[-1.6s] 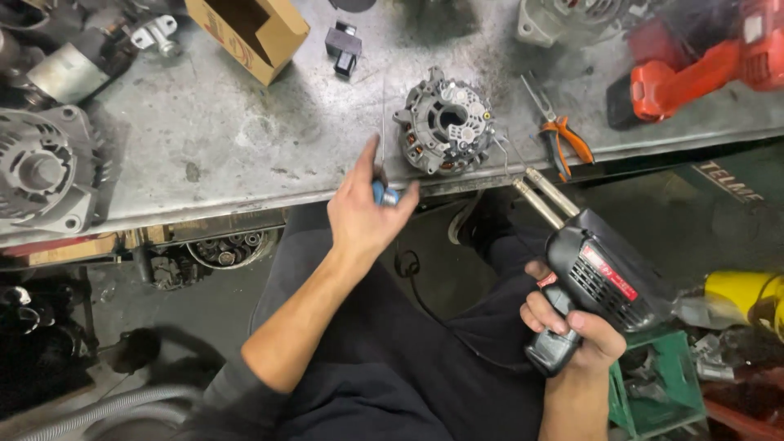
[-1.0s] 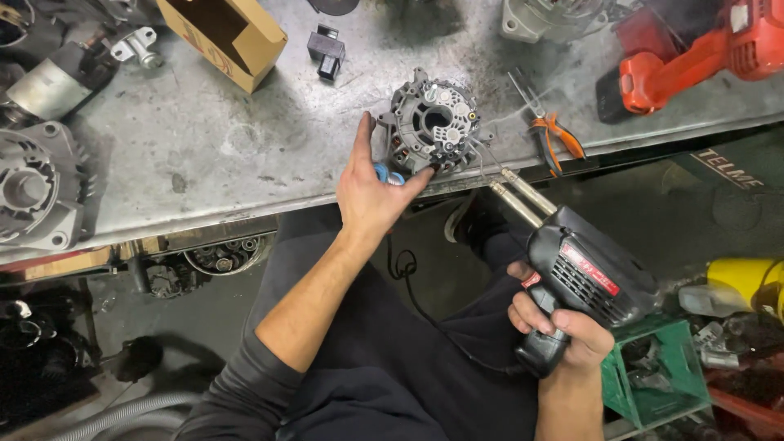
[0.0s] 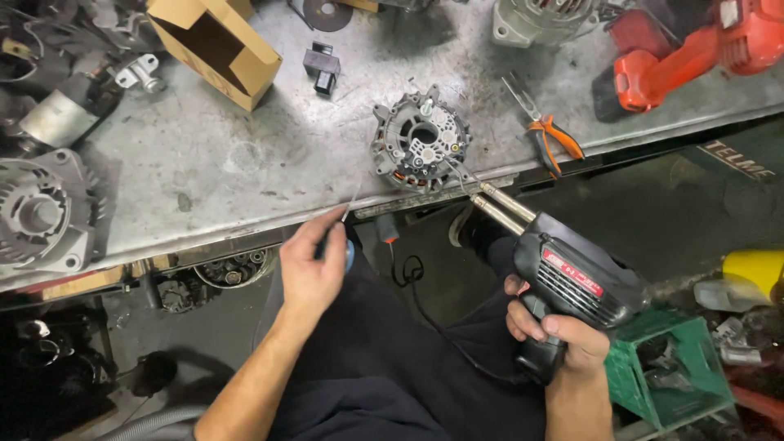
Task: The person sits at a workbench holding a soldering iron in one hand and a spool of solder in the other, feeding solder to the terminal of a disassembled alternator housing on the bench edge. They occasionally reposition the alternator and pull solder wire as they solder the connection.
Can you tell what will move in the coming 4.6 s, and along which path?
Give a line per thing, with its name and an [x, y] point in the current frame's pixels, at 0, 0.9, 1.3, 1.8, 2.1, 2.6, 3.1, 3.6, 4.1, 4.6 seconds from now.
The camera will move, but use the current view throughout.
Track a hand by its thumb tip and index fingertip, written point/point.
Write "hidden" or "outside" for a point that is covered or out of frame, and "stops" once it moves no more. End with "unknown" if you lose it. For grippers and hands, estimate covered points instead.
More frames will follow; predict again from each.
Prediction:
black soldering gun: [568, 272] [549, 273] [547, 269] [545, 270] [545, 269] [547, 269] [546, 271] [546, 273] [549, 268] [548, 267]
left hand: [334, 224]/[336, 204] [353, 245]/[358, 225] [352, 247]/[359, 226] [357, 252]/[365, 227] stops
right hand: [555, 327]/[527, 279] [522, 321]/[502, 287] [523, 318]/[509, 258] [524, 316]/[506, 261] [522, 316]/[504, 264] [524, 318]/[508, 259] [525, 320]/[510, 258] [522, 324]/[503, 276] [522, 319]/[507, 262] [525, 322]/[515, 254]

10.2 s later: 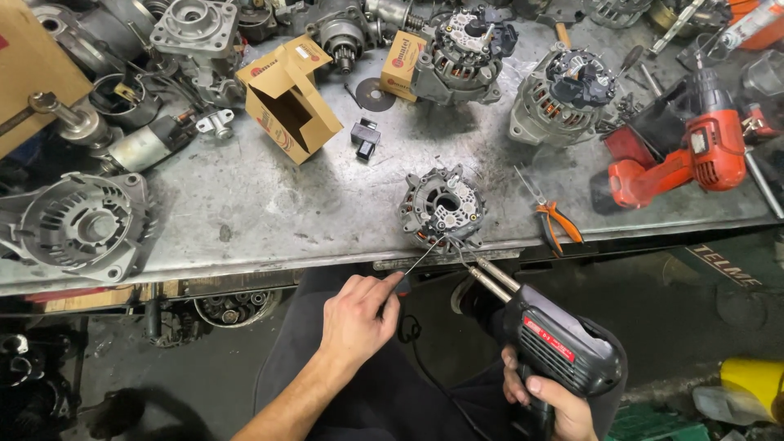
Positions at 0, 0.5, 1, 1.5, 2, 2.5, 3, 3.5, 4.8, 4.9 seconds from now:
black soldering gun: [556, 338] [556, 338] [575, 338] [585, 342] [577, 337] [565, 328] [559, 330] [556, 341] [607, 342] [613, 347]
blue spool of solder wire: hidden hidden [343, 266] [375, 214] [361, 264] [360, 284] [366, 264] [363, 265] [351, 260] [352, 260]
alternator housing with exposed rectifier: [443, 208] [443, 208] [443, 208] [447, 201] [431, 197] stops
left hand: [391, 295]/[399, 274] [389, 294]/[397, 275] [363, 250]/[352, 234] [411, 218]/[372, 210] [359, 235]/[359, 225] [356, 262]/[363, 244] [379, 246]/[377, 240] [378, 246]/[377, 242] [370, 241]/[368, 235] [371, 242]/[369, 236]
right hand: [533, 384]/[522, 323] [535, 384]/[524, 324] [559, 383]/[531, 323] [568, 385]/[538, 328] [559, 385]/[530, 345] [547, 378]/[527, 318] [539, 375]/[517, 327] [517, 384]/[523, 327] [615, 393]/[600, 346] [625, 396]/[589, 319]

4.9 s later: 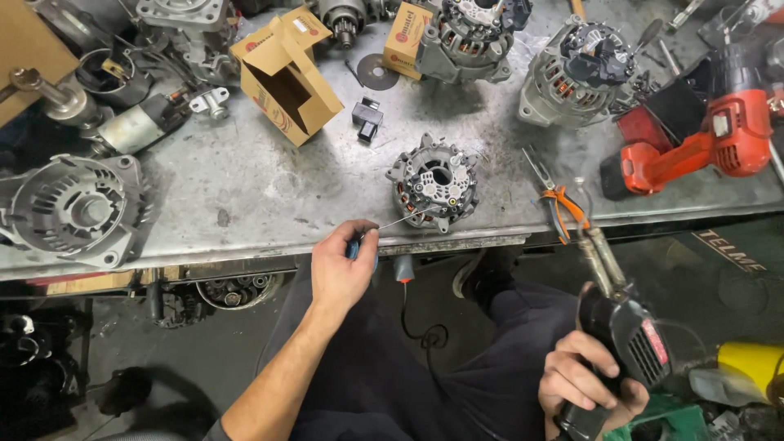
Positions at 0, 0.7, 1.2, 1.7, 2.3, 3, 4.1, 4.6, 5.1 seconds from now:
black soldering gun: [621, 342] [621, 346] [629, 344] [551, 325] [547, 326] [614, 333] [737, 439] [634, 341] [582, 328]
blue spool of solder wire: [353, 250] [355, 250] [348, 251] [358, 247] [360, 248] [349, 248] [327, 267] [321, 281] [345, 285]
left hand: [372, 232]/[370, 225] [374, 234]/[371, 228] [371, 234]/[368, 229] [376, 233]/[373, 226] [378, 233]/[376, 225] [368, 234]/[366, 226] [349, 250]/[346, 240] [341, 258]/[338, 248] [358, 272]/[357, 269]
right hand: [632, 392]/[597, 313] [613, 386]/[607, 333] [617, 386]/[606, 333] [523, 368]/[519, 313] [511, 369]/[510, 315] [584, 398]/[559, 333] outside/[769, 413] [559, 342]/[582, 312] [566, 364]/[547, 333]

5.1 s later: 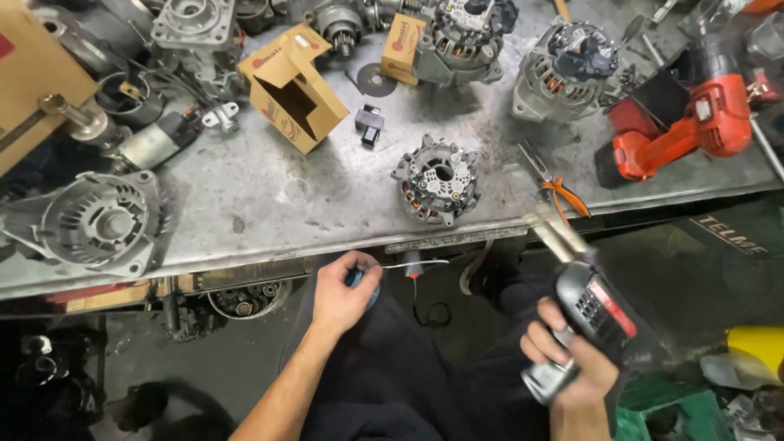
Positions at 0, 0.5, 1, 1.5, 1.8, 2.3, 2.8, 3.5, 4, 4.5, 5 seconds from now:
black soldering gun: [592, 307] [620, 329] [606, 317] [570, 303] [564, 300] stops
blue spool of solder wire: [360, 282] [398, 320] [388, 284] [369, 239] [373, 235] [373, 237] [373, 236] [377, 235] stops
left hand: [372, 269]/[371, 266] [415, 292]/[406, 303] [403, 271]/[400, 271] [385, 224]/[379, 220] [390, 220]/[384, 220] stops
right hand: [579, 343]/[558, 315] [586, 366]/[579, 308] [584, 361]/[565, 305] [553, 344]/[538, 299] [546, 343]/[531, 303] stops

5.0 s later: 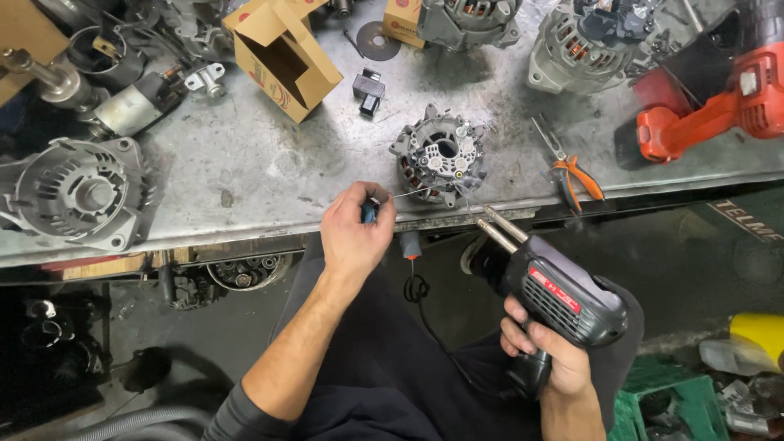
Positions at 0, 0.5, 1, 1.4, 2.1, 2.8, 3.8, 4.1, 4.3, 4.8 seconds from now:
blue spool of solder wire: [369, 212] [373, 211] [374, 211] [377, 211] [377, 207] [381, 207] [390, 203] stops
left hand: [386, 199]/[379, 197] [390, 201]/[383, 196] [390, 201]/[384, 195] [392, 201]/[386, 196] [393, 198]/[386, 195] [397, 200]/[390, 194] [405, 195]/[396, 192] stops

